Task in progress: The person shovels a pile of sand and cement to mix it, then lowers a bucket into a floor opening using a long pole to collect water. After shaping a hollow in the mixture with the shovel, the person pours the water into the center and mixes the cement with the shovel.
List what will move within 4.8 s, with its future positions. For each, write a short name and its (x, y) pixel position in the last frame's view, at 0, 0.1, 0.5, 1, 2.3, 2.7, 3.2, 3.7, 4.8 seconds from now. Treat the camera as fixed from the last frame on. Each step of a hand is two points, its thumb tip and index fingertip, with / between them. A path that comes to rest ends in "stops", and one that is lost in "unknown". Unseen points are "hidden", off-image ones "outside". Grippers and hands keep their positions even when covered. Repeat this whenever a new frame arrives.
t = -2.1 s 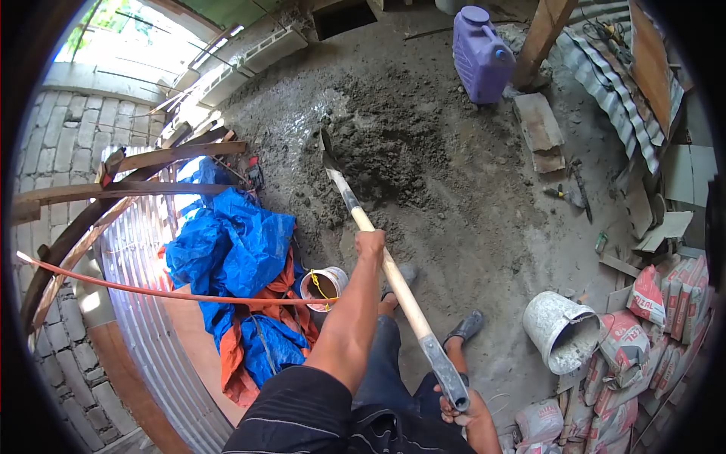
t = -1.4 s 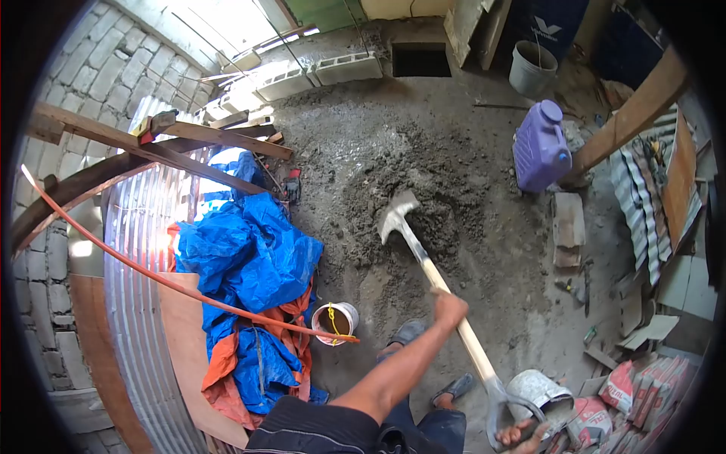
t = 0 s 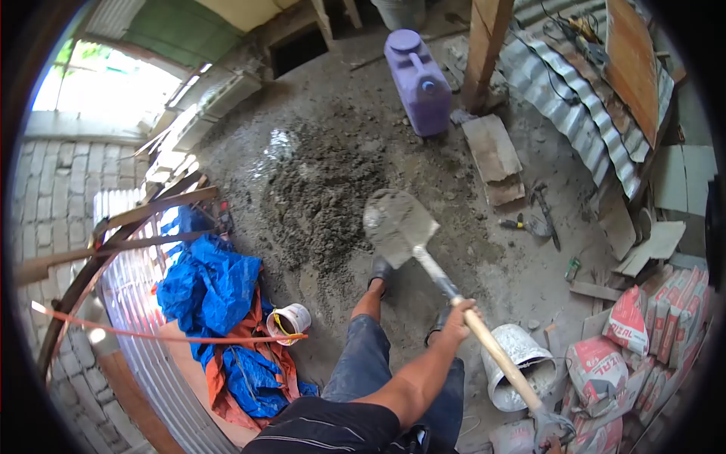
wooden-handled shovel: (473, 321) (495, 322) (419, 204) (362, 237) (373, 281) (353, 267) (341, 290) (338, 363) (334, 348)
left hand: (474, 299)/(472, 303) (496, 297)/(496, 299) (403, 182)/(402, 186) (342, 209)/(345, 218) (360, 255)/(346, 260) (351, 245)/(327, 246) (357, 273)/(323, 268) (338, 337)/(345, 329) (337, 326)/(337, 327)
right hand: (556, 432)/(555, 437) (558, 438)/(563, 447) (543, 267)/(554, 267) (503, 320)/(514, 321) (489, 362)/(488, 359) (477, 347)/(452, 357) (483, 399)/(455, 412) outside (373, 430)/(373, 433)

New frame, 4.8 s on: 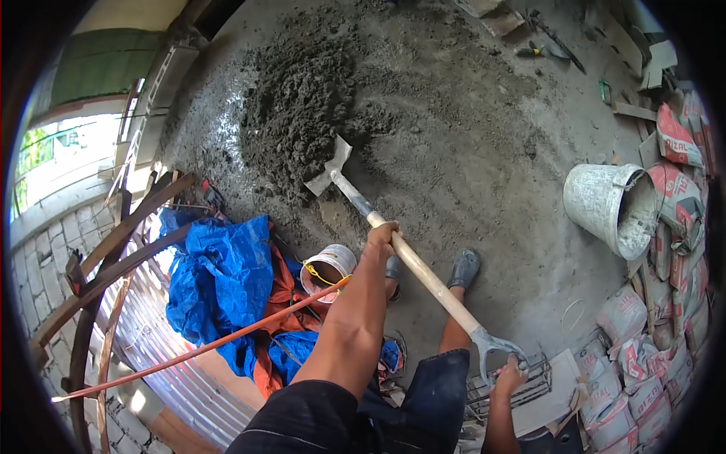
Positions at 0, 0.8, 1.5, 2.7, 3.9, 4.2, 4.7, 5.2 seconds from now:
wooden-handled shovel: (406, 255) (406, 261) (364, 256) (376, 211) (528, 254) (546, 260) (446, 109) (483, 207)
left hand: (397, 222)/(396, 226) (399, 227)/(396, 232) (354, 226)/(353, 229) (368, 175)/(341, 170) unknown
right hand: (513, 355)/(513, 359) (560, 366)/(559, 368) (477, 341)/(482, 344) (553, 352)/(522, 372) unknown

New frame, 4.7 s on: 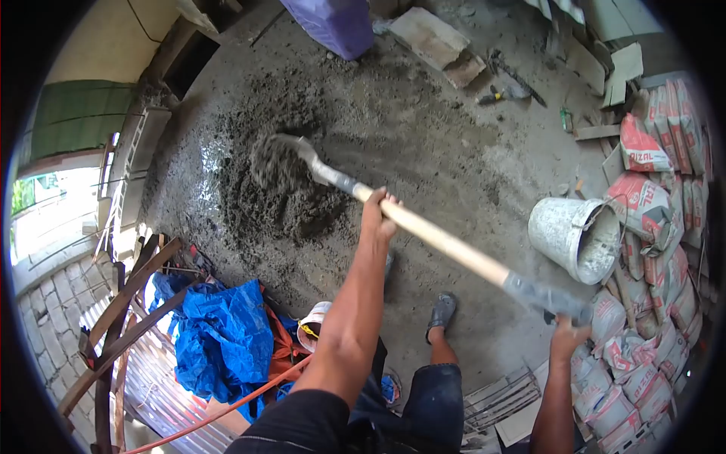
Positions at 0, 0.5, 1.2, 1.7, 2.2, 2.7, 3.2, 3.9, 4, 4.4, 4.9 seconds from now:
wooden-handled shovel: (411, 222) (443, 300) (534, 272) (481, 159) (393, 141) (506, 126) hidden outside outside outside hidden
purple plastic jerrycan: (332, 23) (332, 23) (332, 23) (332, 23) (332, 23) (332, 23) (332, 23) (319, 15) (318, 14) (303, 26) (360, 19)
left hand: (383, 190)/(383, 193) (451, 280)/(449, 285) (545, 251)/(540, 258) (480, 138)/(477, 143) (379, 124)/(381, 128) (424, 123)/(424, 134) (449, 92)/(451, 106) outside outside outside outside
right hand: (562, 312)/(566, 313) (537, 408)/(544, 407) (552, 396)/(548, 400) (557, 286)/(557, 290) (544, 219)/(545, 222) unknown

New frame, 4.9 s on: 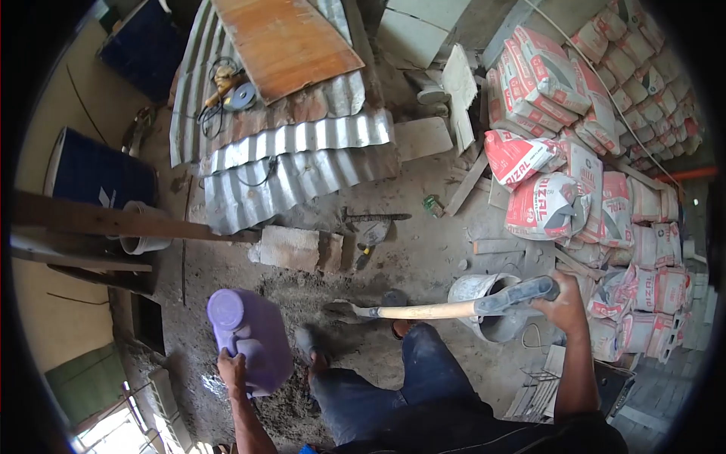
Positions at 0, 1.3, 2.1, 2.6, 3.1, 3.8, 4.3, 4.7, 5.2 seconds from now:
wooden-handled shovel: (431, 311) (446, 300) (348, 424) (394, 441) (488, 388) (379, 437) (446, 432) (441, 431) (434, 430)
purple plastic jerrycan: (250, 338) (468, 231) (463, 238) stops
left hand: (239, 355)/(235, 355) (461, 246)/(456, 231) (369, 374)/(389, 366) (374, 407)/(392, 393) (496, 379)/(490, 383) (362, 415)/(362, 414) (441, 426)/(440, 425) unknown
right hand: (535, 301)/(548, 282) (559, 283)/(568, 267) outside/(474, 436) outside (568, 414)/(570, 411) (457, 446)/(463, 446) (528, 440)/(530, 437) unknown

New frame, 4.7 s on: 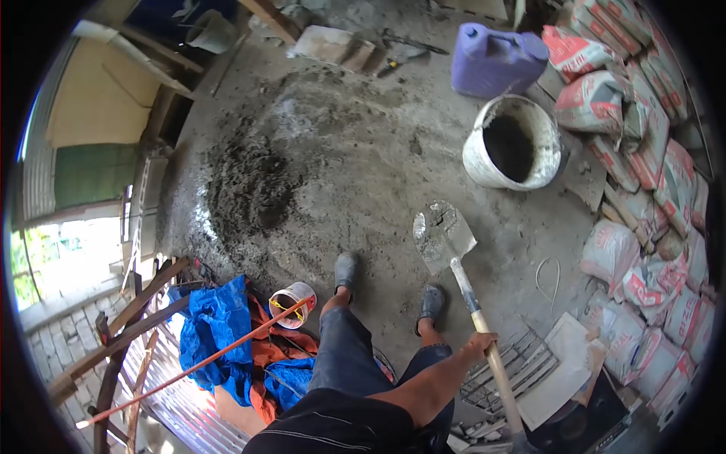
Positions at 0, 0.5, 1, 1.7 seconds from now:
wooden-handled shovel: (365, 246) (360, 251) (240, 253) (470, 398)

